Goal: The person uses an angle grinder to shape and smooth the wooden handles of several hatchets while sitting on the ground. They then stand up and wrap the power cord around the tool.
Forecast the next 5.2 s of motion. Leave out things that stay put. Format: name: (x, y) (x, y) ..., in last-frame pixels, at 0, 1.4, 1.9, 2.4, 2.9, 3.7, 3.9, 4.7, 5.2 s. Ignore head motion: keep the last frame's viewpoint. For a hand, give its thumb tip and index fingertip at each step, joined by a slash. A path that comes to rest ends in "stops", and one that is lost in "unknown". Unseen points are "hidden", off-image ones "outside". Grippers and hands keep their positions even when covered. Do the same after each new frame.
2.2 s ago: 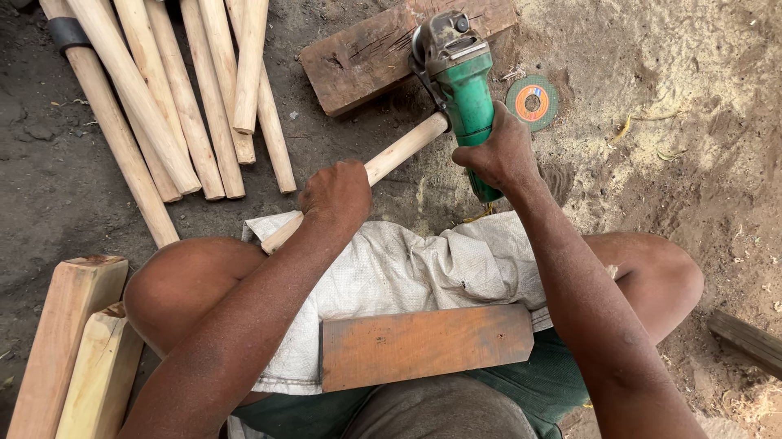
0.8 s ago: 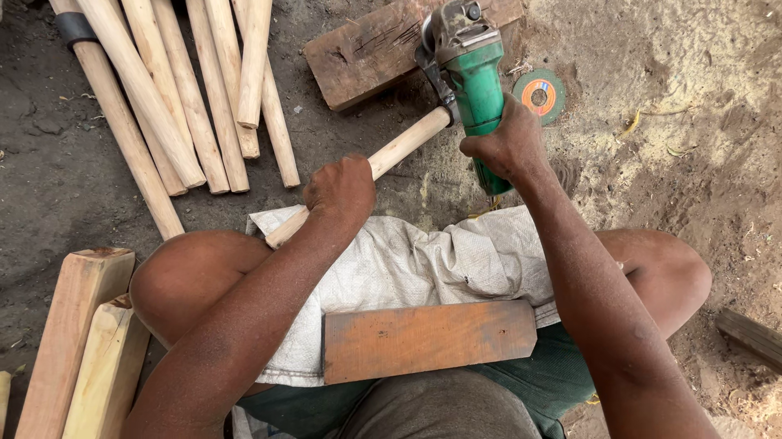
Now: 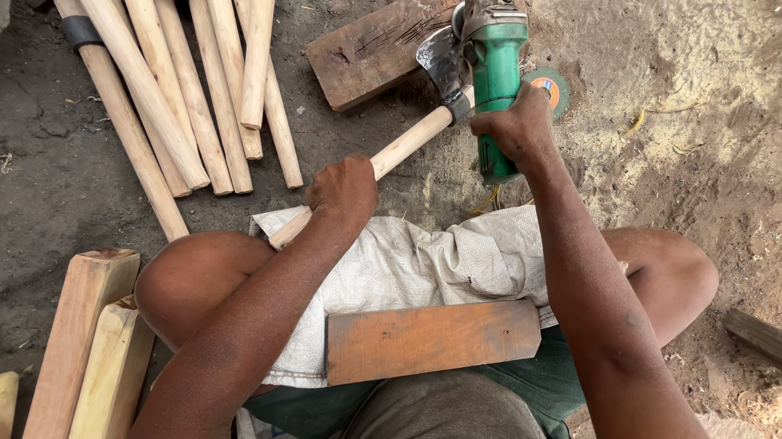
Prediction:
green angle grinder: (495, 76) (479, 57) (437, 78) (435, 77) (440, 68) (447, 79) (446, 84) (449, 79) (449, 71)
hatchet with pale wooden handle: (391, 156) (246, 62) (243, 66) (235, 74) (248, 81) (251, 83) (244, 84) (246, 78) (254, 65)
left hand: (366, 184)/(348, 176) (211, 91)/(199, 75) (219, 100)/(203, 73) (224, 101)/(196, 75) (230, 93)/(206, 84) (232, 93)/(207, 89) (230, 93)/(207, 90) (235, 115)/(209, 86) (224, 112)/(206, 86)
right hand: (475, 133)/(496, 106) (477, 114)/(499, 65) (447, 139)/(461, 83) (451, 134)/(463, 77) (453, 126)/(465, 67) (456, 140)/(471, 87) (459, 141)/(474, 90) (458, 136)/(474, 87) (458, 130)/(471, 85)

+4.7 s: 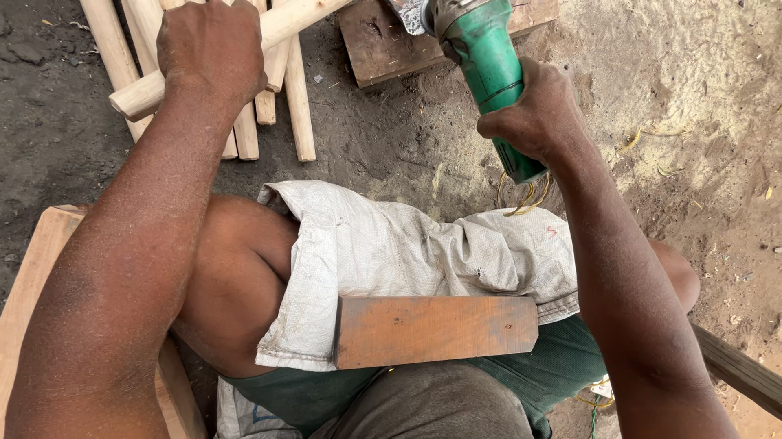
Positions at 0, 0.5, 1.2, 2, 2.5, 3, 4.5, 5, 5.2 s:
green angle grinder: (489, 68) (492, 59) (515, 39) (573, 96) (526, 64) (505, 70) (512, 71) (530, 67) (520, 62)
hatchet with pale wooden handle: (269, 29) (280, 17) (281, 14) (397, 127) (395, 137) (400, 138) stops
left hand: (250, 69)/(225, 31) (239, 63)/(222, 31) (237, 66)/(228, 39) (359, 169)/(348, 150) (368, 176)/(355, 156) (372, 178)/(355, 159) (377, 181)/(359, 159) stops
right hand: (490, 127)/(510, 80) (493, 121)/(508, 77) (505, 105)/(522, 66) (548, 148)/(567, 123) (508, 123)/(531, 91) (502, 129)/(528, 80) (502, 128)/(526, 92) (504, 121)/(525, 96) (503, 118)/(524, 91)

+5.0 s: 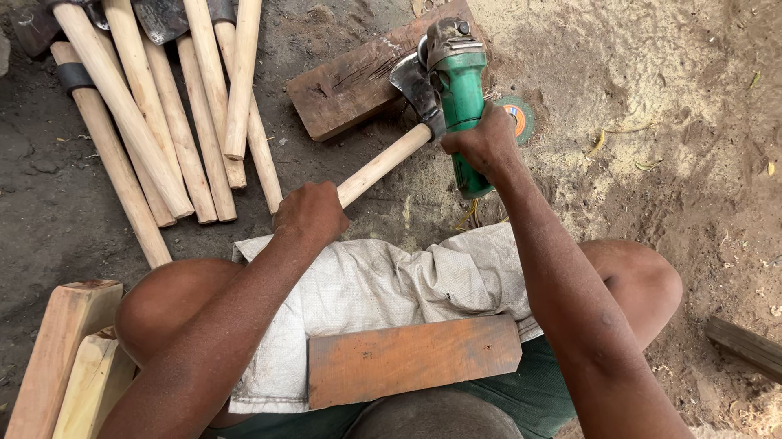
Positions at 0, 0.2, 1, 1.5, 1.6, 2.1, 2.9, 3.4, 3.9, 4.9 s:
green angle grinder: (461, 98) (450, 95) (539, 104) (533, 100) (513, 101) (441, 94) (425, 106) (425, 105) (479, 88) (415, 102)
hatchet with pale wooden handle: (360, 182) (358, 179) (314, 137) (251, 90) (229, 88) (227, 93) (228, 95) (231, 96) (232, 115) (319, 178)
left hand: (343, 225)/(325, 206) (341, 223)/(323, 205) (273, 168)/(260, 149) (199, 131)/(180, 122) (192, 120)/(173, 113) (192, 122)/(171, 120) (197, 131)/(173, 125) (199, 137)/(176, 129) (221, 157)/(193, 134) (295, 214)/(284, 203)
right hand: (447, 149)/(466, 123) (445, 147)/(464, 119) (520, 157)/(534, 129) (513, 162)/(525, 131) (500, 160)/(511, 128) (441, 149)/(460, 114) (429, 162)/(447, 125) (434, 161)/(449, 121) (463, 135)/(478, 105) (424, 154)/(436, 117)

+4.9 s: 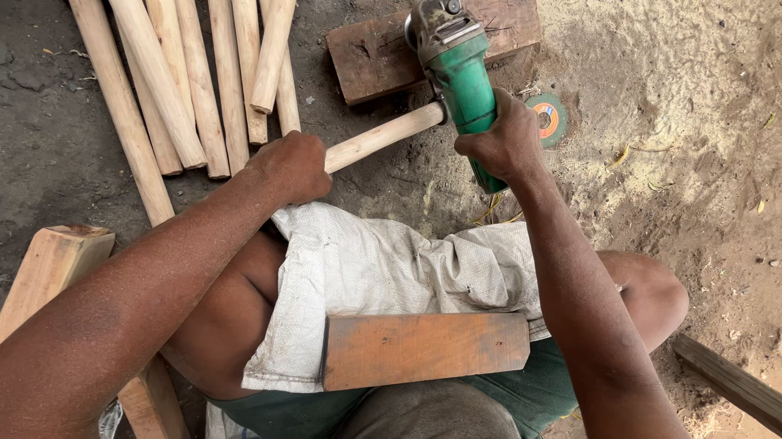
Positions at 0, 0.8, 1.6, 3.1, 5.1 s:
green angle grinder: (466, 88) (550, 97) (480, 132) (537, 134) (338, 193)
hatchet with pale wooden handle: (348, 151) (352, 144) (255, 74) (142, 49) hidden
left hand: (318, 186)/(305, 172) (294, 163)/(286, 150) (228, 108)/(195, 94) (187, 84)/(169, 74) (352, 174)/(356, 160)
right hand: (466, 144)/(482, 107) (531, 141)/(545, 117) (474, 194)/(491, 160) (511, 190)/(528, 160) (669, 422)/(663, 419)

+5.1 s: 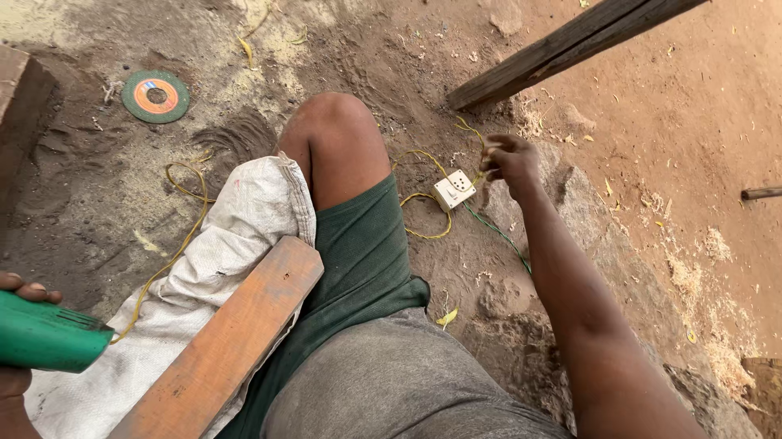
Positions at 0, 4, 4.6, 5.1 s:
green angle grinder: (43, 334) outside (234, 137) (517, 154)
flat orange-brown wooden block: (222, 345) hidden (223, 332) (146, 282)
left hand: (19, 312)/(25, 297) outside (250, 377)/(159, 328) (120, 334)/(76, 295)
right hand: (480, 163)/(483, 164) (291, 238)/(298, 206) (266, 267)/(252, 217) (472, 159)/(496, 97)

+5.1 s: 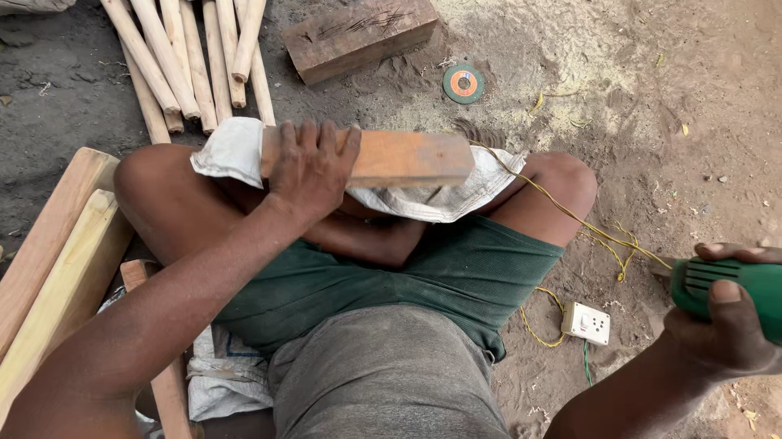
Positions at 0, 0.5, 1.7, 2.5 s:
flat orange-brown wooden block: (367, 159) (357, 55) hidden hidden
white woven sack: (367, 189) (367, 134) (244, 154) (244, 154)
left hand: (339, 166)/(349, 127) (341, 65)/(341, 27) (287, 267)/(276, 247) (312, 274)/(289, 248)
right hand: (685, 260)/(755, 237) (658, 276)/(721, 258) (370, 202)/(389, 165) (332, 188)/(325, 138)

